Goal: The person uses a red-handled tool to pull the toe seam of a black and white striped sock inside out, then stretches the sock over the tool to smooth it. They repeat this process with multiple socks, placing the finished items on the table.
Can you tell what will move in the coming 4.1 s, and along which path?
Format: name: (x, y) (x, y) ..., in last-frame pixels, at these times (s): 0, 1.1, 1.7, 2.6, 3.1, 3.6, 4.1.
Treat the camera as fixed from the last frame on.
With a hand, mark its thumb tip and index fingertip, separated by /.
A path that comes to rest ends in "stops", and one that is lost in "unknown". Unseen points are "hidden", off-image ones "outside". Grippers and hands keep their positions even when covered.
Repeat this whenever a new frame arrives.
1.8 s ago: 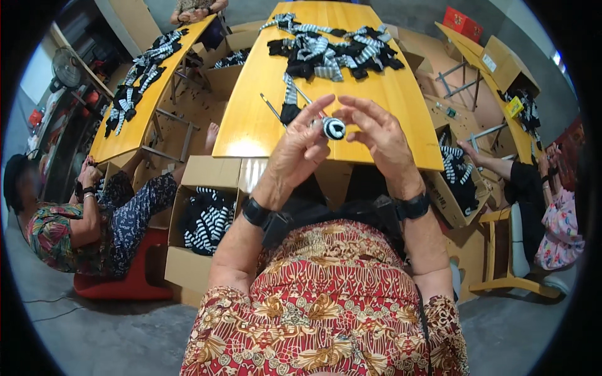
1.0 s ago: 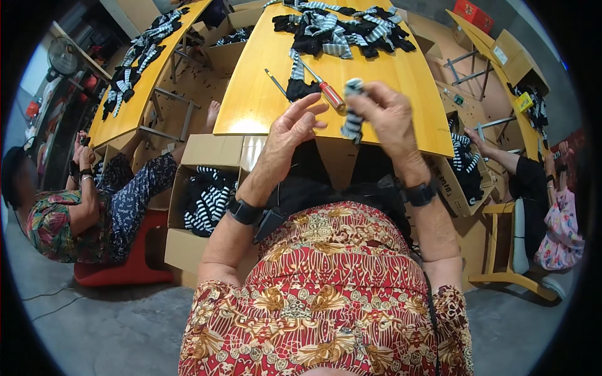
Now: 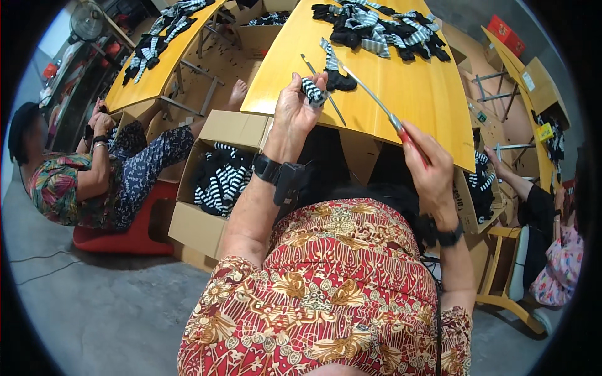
black and white striped sock: (313, 92) (326, 83) (341, 46) (340, 41) (358, 43) (373, 85) (360, 70)
red-handled screwdriver: (391, 118) (374, 140) (384, 119) (392, 112) (398, 111) (400, 124) (401, 121)
left hand: (291, 74)/(309, 77) (308, 56)/(326, 57) (325, 31)/(349, 30) (363, 38)/(362, 29) (375, 45)/(391, 41) (351, 22)/(366, 13) (329, 24)/(355, 24)
right hand: (409, 144)/(405, 124) (389, 174)/(387, 145) (390, 160)/(395, 132) (406, 148)/(404, 124) (407, 137)/(407, 110) (408, 153)/(405, 120) (409, 150)/(411, 123)

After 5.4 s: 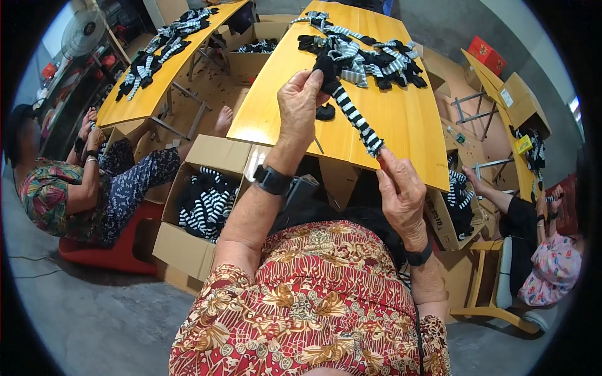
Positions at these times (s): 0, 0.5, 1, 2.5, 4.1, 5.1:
black and white striped sock: (348, 106) (345, 107) (350, 101) (359, 131) (368, 130) (367, 136)
red-handled screwdriver: (380, 157) (378, 156) (371, 152) (399, 176) (404, 183) (392, 191)
left hand: (320, 72)/(327, 74) (320, 73)/(324, 72) (328, 75)/(328, 78) (319, 100)/(323, 95) (349, 110)/(348, 108) (360, 119)/(358, 117)
right hand: (384, 172)/(385, 149) (382, 165)/(381, 143) (373, 163)/(376, 139) (411, 187)/(402, 168) (419, 186)/(406, 173) (403, 197)/(394, 177)

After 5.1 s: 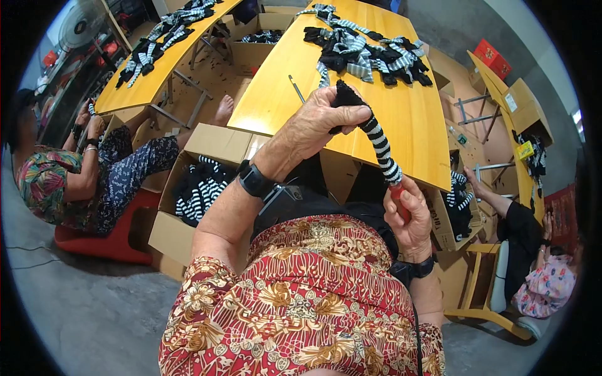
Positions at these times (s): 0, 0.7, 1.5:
black and white striped sock: (373, 130) (369, 129) (367, 118)
left hand: (367, 111)/(365, 109) (339, 86)/(351, 86) (337, 96)/(333, 91)
right hand: (406, 193)/(397, 173) (402, 198)/(408, 183) (399, 196)/(405, 176)

